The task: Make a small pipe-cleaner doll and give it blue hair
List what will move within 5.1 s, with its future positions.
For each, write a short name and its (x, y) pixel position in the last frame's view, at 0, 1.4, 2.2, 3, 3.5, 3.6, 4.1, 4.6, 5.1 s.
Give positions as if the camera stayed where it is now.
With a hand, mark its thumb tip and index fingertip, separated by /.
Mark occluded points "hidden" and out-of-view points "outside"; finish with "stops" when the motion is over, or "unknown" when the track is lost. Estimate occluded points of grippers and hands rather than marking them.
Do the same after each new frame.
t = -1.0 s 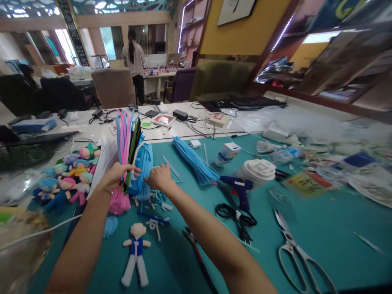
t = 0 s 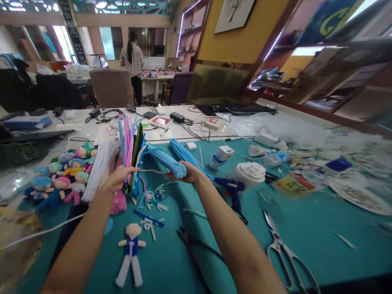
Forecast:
mixed-color pipe cleaner bunch: (130, 155) (137, 160) (130, 159) (131, 159) (130, 159) (130, 159) (133, 158) stops
light blue pipe cleaner bundle: hidden (167, 166) (175, 163) stops
short royal blue pipe cleaner: (149, 218) (149, 218) (149, 218) (149, 218) (166, 232) (165, 229) stops
left hand: (141, 170)/(140, 170) (148, 171)/(146, 171) (141, 166)/(133, 174) (139, 172)/(133, 177) (139, 172)/(133, 177) (139, 172)/(132, 177) (141, 172)/(136, 175) stops

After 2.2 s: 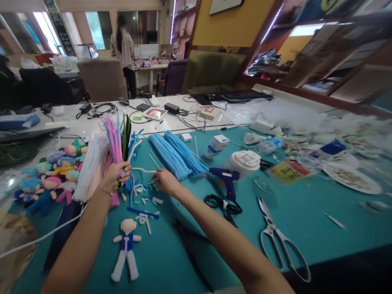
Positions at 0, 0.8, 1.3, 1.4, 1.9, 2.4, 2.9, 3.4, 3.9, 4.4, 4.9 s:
mixed-color pipe cleaner bunch: (121, 154) (122, 154) (122, 154) (122, 154) (124, 153) (125, 150) (125, 153) (128, 155) (129, 161) (124, 160) (122, 160)
light blue pipe cleaner bundle: (170, 156) (170, 156) (170, 156) (170, 156) (170, 156) (170, 156) (170, 156) (170, 156) (170, 156) (170, 156) (149, 158)
sky blue pipe cleaner bundle: (185, 153) (185, 153) (185, 153) (185, 153) (185, 153) (185, 153) (185, 153) (185, 153) (185, 153) (185, 153) (164, 156)
short royal blue pipe cleaner: (143, 213) (143, 213) (162, 225) (159, 222) stops
left hand: (133, 160)/(125, 169) (132, 166)/(126, 173) (132, 166)/(126, 172) (132, 166)/(125, 172) (134, 166)/(129, 170) (135, 165)/(130, 168) (135, 166)/(131, 169) (140, 167)/(137, 172) (143, 171)/(138, 179) (136, 170)/(130, 179) (133, 171)/(128, 179)
right hand: (158, 181)/(152, 179) (135, 199)/(128, 197) (139, 200)/(140, 204) (146, 199)/(146, 203) (127, 196)/(125, 199) (138, 202)/(138, 200) (123, 207)/(125, 204) (157, 187)/(154, 187) (153, 167)/(156, 162) (183, 150)/(188, 148) (164, 160)/(166, 158)

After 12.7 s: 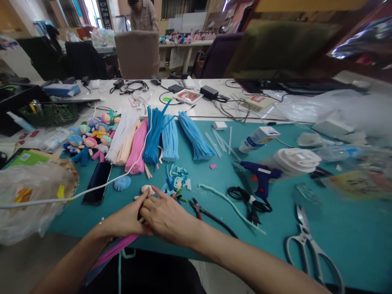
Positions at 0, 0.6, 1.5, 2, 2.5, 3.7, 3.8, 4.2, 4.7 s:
mixed-color pipe cleaner bunch: (132, 235) (125, 231) (126, 231) (136, 238) (131, 242) (121, 223) stops
thin rubber band: hidden (196, 205) (182, 202) (163, 210) (172, 211) hidden hidden hidden hidden
right hand: (144, 218)/(144, 215) (181, 211)/(180, 182) (173, 219)/(170, 188) (141, 217)/(166, 175) (154, 220)/(159, 207) (153, 236)/(155, 215) (152, 238)/(154, 215) (158, 234)/(148, 198) (153, 241)/(148, 186)

